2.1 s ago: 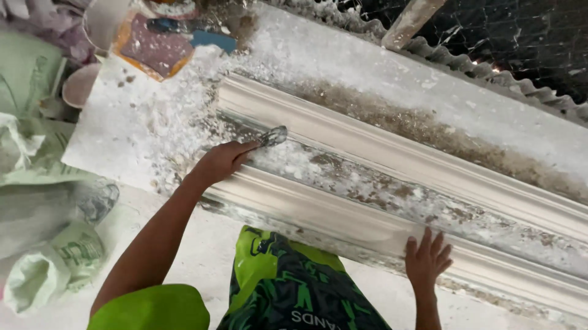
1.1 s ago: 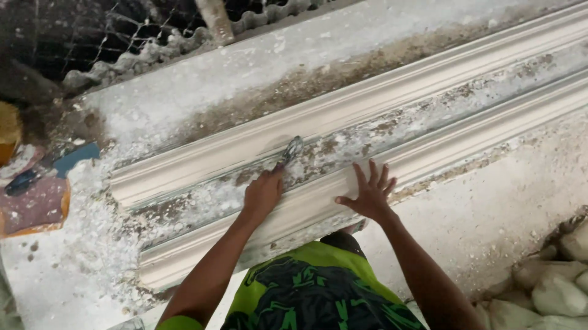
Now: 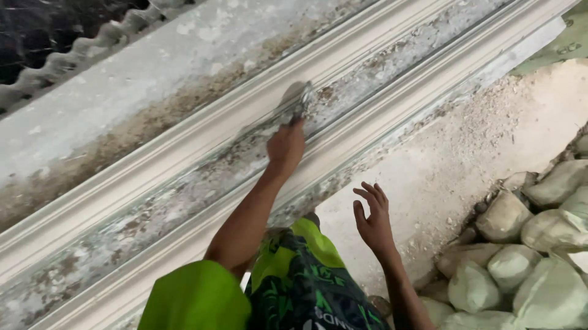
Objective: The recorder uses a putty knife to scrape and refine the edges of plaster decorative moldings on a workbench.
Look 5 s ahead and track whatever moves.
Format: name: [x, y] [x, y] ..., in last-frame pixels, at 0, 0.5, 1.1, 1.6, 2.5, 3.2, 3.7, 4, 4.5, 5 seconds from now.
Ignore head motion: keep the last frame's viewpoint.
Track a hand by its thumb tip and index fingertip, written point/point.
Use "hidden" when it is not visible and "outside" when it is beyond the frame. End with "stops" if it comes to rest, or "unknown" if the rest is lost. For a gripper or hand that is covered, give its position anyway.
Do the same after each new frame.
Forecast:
metal putty knife with dark handle: [300, 108] [384, 61] [480, 2] outside outside outside outside outside outside outside
left hand: [298, 132]/[302, 124] [380, 82]/[384, 72] [476, 25]/[475, 16] [485, 18]/[485, 10] [475, 20]/[473, 14] [471, 17]/[473, 10] [481, 13]/[480, 7] [479, 14]/[482, 7] [483, 14]/[482, 9] [517, 0]/outside
right hand: [357, 206]/[356, 193] [462, 121]/[459, 112] outside outside outside outside outside stops

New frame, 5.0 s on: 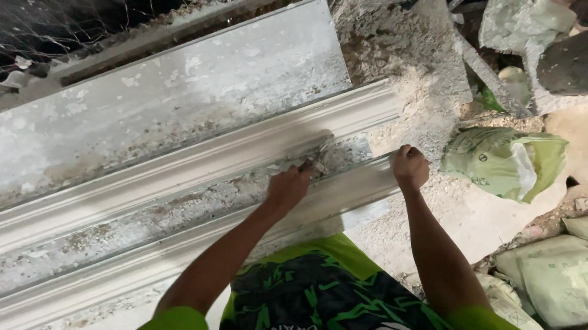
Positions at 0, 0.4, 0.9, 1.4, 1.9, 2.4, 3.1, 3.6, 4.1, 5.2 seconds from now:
metal putty knife with dark handle: [312, 159] [344, 149] [381, 135] [384, 132] [324, 86] [328, 91] [305, 108] outside outside outside
left hand: [301, 181]/[302, 176] [336, 169]/[338, 161] [372, 157]/[366, 156] [379, 148]/[385, 143] [311, 110]/[310, 93] [313, 107]/[312, 88] [295, 136]/[293, 120] outside outside outside
right hand: [407, 145]/[403, 156] [407, 146]/[403, 154] [414, 150]/[412, 144] [413, 149]/[412, 142] [427, 112]/[422, 103] [416, 101]/[397, 104] [500, 108]/[491, 92] [239, 287]/[239, 281] outside outside

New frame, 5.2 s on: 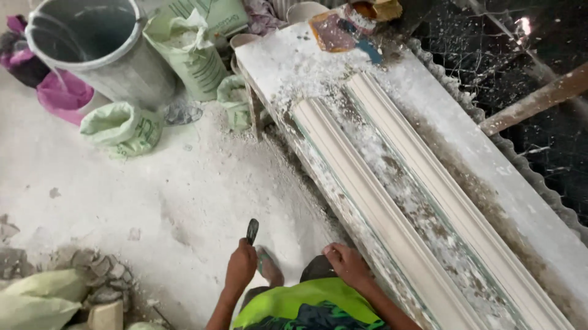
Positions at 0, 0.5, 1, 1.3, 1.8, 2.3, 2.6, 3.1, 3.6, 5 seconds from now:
metal putty knife with dark handle: [250, 236] [270, 117] [266, 112] [269, 109] [270, 114] [272, 112] [275, 112] [265, 108] [263, 114] [264, 127]
left hand: [253, 249]/[248, 244] [265, 135]/[264, 120] [253, 124]/[260, 115] [261, 120]/[261, 117] [261, 127]/[265, 117] [262, 122]/[264, 115] [269, 122]/[269, 118] [262, 121]/[265, 115] [252, 128]/[256, 120] [248, 132]/[258, 125]
right hand: [329, 248]/[326, 250] [326, 152]/[324, 147] [274, 105]/[280, 110] [273, 101]/[272, 110] [291, 109]/[287, 117] [298, 98]/[280, 104] [297, 100]/[279, 103] [294, 102]/[283, 107] [298, 112]/[291, 119] [294, 134]/[292, 121]

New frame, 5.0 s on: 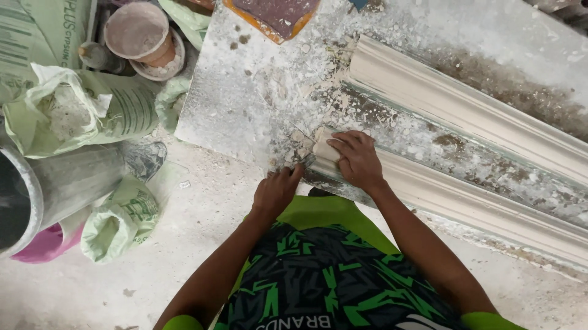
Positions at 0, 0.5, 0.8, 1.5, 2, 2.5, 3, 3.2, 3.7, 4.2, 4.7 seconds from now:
metal putty knife with dark handle: [303, 164] [305, 164] [305, 164] [315, 159] [309, 157] [311, 155] [310, 154] [313, 151] [320, 145] [326, 139] [310, 141]
left hand: [292, 180]/[296, 166] [290, 181]/[296, 165] [292, 179]/[296, 165] [311, 175]/[309, 169] [303, 174]/[302, 169] [313, 169]/[310, 164] [304, 167]/[303, 157] [312, 177]/[311, 164] [319, 145]/[315, 141] [321, 153]/[319, 145] [308, 153]/[303, 144]
right hand: [344, 157]/[331, 142] [344, 157]/[331, 143] [344, 156]/[331, 141] [341, 161]/[331, 142] [340, 164]/[332, 147] [336, 171]/[329, 152] [336, 171]/[330, 153] [339, 172]/[331, 155] [339, 170]/[334, 151] [344, 162]/[339, 143] [329, 147]/[326, 131]

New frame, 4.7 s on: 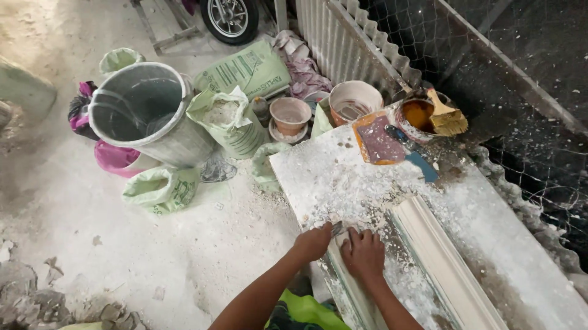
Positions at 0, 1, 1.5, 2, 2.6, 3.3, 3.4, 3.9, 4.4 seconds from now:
metal putty knife with dark handle: [334, 230] [311, 166] [321, 161] [325, 158] [330, 161] [332, 160] [330, 161] [339, 156] [346, 152]
left hand: [326, 237]/[326, 230] [306, 172]/[307, 168] [312, 169]/[316, 161] [314, 165]/[317, 157] [318, 165]/[318, 160] [325, 164]/[323, 163] [323, 166]/[320, 164] [329, 160]/[330, 157] [338, 156]/[338, 156]
right hand: [346, 242]/[351, 229] [366, 164]/[368, 166] [342, 153]/[343, 162] [353, 150]/[343, 153] [355, 145]/[345, 147] [361, 156]/[351, 162] [364, 158]/[354, 164] [360, 161]/[363, 152] [363, 166]/[365, 159]

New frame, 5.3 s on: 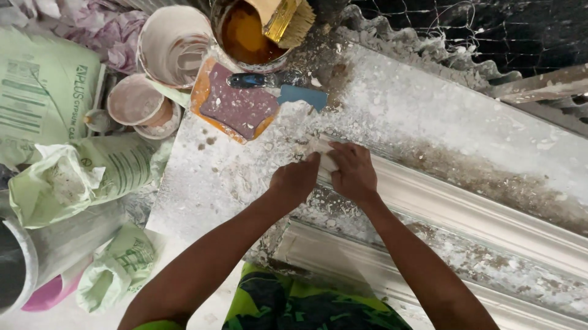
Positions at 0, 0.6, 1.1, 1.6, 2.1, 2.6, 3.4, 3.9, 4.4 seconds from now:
metal putty knife with dark handle: hidden hidden hidden [255, 234] [275, 290] [306, 291] [337, 288] [362, 222] [353, 223]
left hand: [309, 175]/[309, 161] [307, 158]/[309, 147] [322, 154]/[321, 149] [260, 239]/[254, 235] [281, 300]/[280, 293] [313, 301]/[320, 297] [317, 321]/[324, 312] [337, 302]/[337, 284] [339, 296]/[334, 279]
right hand: [337, 171]/[330, 154] [339, 175]/[334, 158] [340, 177]/[335, 158] [333, 172]/[333, 161] [386, 219]/[390, 211] [356, 244]/[356, 242] [345, 276]/[338, 257] [359, 232]/[359, 212] [356, 235]/[356, 216]

